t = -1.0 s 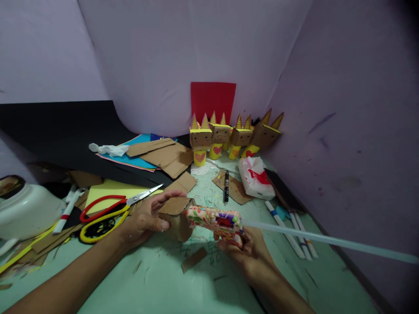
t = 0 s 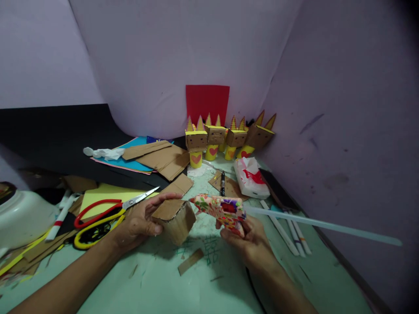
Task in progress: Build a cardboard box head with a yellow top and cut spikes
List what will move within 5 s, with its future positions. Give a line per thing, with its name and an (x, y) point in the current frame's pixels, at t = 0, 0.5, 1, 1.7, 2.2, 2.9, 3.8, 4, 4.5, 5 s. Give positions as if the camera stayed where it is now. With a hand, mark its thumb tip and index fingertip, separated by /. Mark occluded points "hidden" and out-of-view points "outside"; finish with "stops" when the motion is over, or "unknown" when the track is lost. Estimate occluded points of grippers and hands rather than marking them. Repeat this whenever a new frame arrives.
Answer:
small cardboard box: (174, 221) (174, 222) (176, 224) (177, 222) (175, 224) (178, 223) (179, 222) (178, 222) (179, 232) (179, 228)
floral hot glue gun: (221, 210) (217, 215) (218, 197) (217, 204) stops
left hand: (162, 232)/(177, 195) (162, 234)/(177, 197) (159, 237)/(176, 201) (146, 225)/(163, 212) (150, 243)/(171, 234) (151, 240)/(173, 234) (162, 235)/(171, 234) (155, 236)/(172, 234) (164, 242)/(179, 220) (167, 240)/(182, 226)
right hand: (221, 232)/(218, 228) (219, 234)/(218, 230) (217, 211)/(218, 204) (211, 238)/(191, 220) (195, 237)/(180, 226) (196, 228)/(185, 224) (176, 244)/(184, 219) (173, 242)/(185, 217) (187, 244)/(182, 223) (190, 240)/(187, 239)

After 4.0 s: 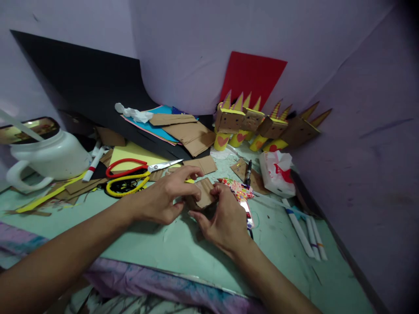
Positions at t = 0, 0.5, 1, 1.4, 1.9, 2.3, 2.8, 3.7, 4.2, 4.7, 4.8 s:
small cardboard box: (203, 194) (205, 204) (205, 201) (205, 201) (200, 202) (198, 202) (209, 199) (218, 202) stops
left hand: (180, 201)/(199, 204) (189, 209)/(208, 194) (190, 208)/(207, 199) (192, 209)/(206, 198) (181, 193)/(198, 180) (185, 211)/(206, 180) (199, 207)/(213, 207) (198, 207)/(227, 191) (198, 210)/(231, 196) (197, 213)/(232, 195) (197, 213)/(232, 194)
right hand: (194, 211)/(210, 193) (211, 217)/(210, 197) (216, 214)/(215, 212) (215, 212)/(213, 211) (213, 213)/(211, 212) (212, 215)/(210, 213) (208, 215)/(221, 185) (216, 218)/(220, 183) stops

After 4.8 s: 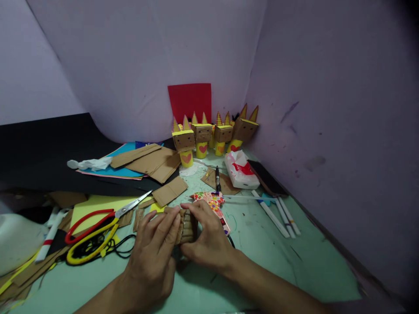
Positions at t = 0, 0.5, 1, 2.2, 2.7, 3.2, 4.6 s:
small cardboard box: (184, 227) (184, 227) (183, 227) (175, 221) (176, 214) (179, 223) (163, 203)
floral hot glue gun: (213, 203) (213, 203) (213, 203) (213, 203) (213, 203) (213, 203) (223, 192)
left hand: (166, 247)/(183, 217) (166, 247)/(184, 218) (166, 246)/(184, 217) (160, 242)/(165, 202) (174, 236)/(167, 198) (181, 239)/(169, 212) (164, 216)/(141, 188)
right hand: (188, 242)/(178, 207) (189, 242)/(178, 208) (188, 243)/(178, 209) (174, 236)/(177, 205) (177, 230)/(179, 197) (183, 225)/(182, 217) (209, 217)/(212, 216)

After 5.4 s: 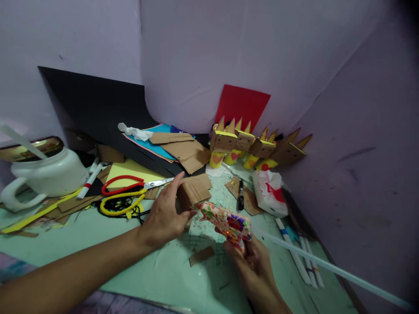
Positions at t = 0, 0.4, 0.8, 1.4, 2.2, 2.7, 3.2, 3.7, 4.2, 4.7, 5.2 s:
small cardboard box: (194, 193) (194, 193) (195, 193) (194, 192) (194, 192) (195, 192) (201, 199) (212, 216) stops
floral hot glue gun: (228, 224) (229, 224) (230, 223) (235, 220) (237, 220) (232, 222) (255, 206) (234, 208) stops
left hand: (191, 208)/(182, 173) (190, 207)/(183, 173) (188, 207)/(183, 174) (189, 208)/(183, 173) (190, 207)/(183, 173) (190, 207)/(183, 174) (196, 215)/(190, 180) (202, 229)/(206, 192) (198, 225)/(206, 218) (202, 226)/(205, 223) (200, 225)/(205, 213)
right hand: (225, 239)/(218, 229) (227, 239)/(219, 232) (227, 239)/(220, 232) (231, 237)/(225, 231) (232, 234)/(228, 230) (229, 238)/(224, 233) (252, 221)/(242, 218) (241, 212)/(242, 217) (220, 232)/(216, 221) (218, 229)/(215, 222) (217, 229)/(215, 223)

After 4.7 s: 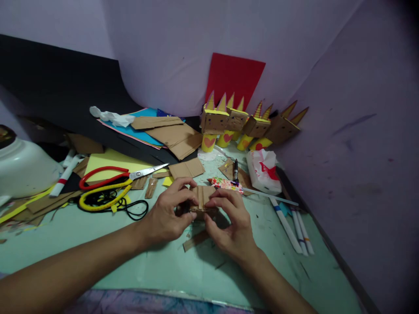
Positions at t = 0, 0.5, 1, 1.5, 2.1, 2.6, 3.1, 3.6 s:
small cardboard box: (202, 201) (202, 201) (202, 202) (202, 201) (202, 204) (199, 204) (197, 207) (198, 209)
left hand: (193, 212)/(196, 209) (191, 211)/(195, 199) (195, 216)/(196, 178) (195, 218)/(197, 183) (192, 215)/(195, 179) (193, 200)/(192, 188) (194, 209)/(193, 190) (184, 214)/(197, 205)
right hand: (210, 214)/(206, 207) (209, 214)/(207, 208) (208, 213)/(206, 208) (208, 215)/(205, 209) (210, 219)/(207, 223) (205, 221)/(203, 209) (204, 223)/(202, 206) (249, 215)/(253, 193)

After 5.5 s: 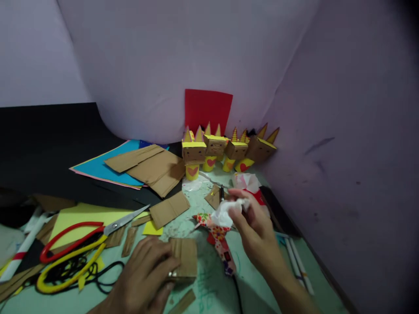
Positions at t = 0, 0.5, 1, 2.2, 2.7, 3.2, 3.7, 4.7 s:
crumpled white tissue: (227, 213) (251, 242) (207, 194) (177, 182) (190, 189) stops
right hand: (230, 204)/(227, 195) (248, 225)/(250, 224) (220, 197)/(216, 190) (179, 171)/(179, 167) (195, 171)/(190, 162) (194, 173)/(189, 174) (202, 177)/(196, 157) (191, 283)/(183, 276)

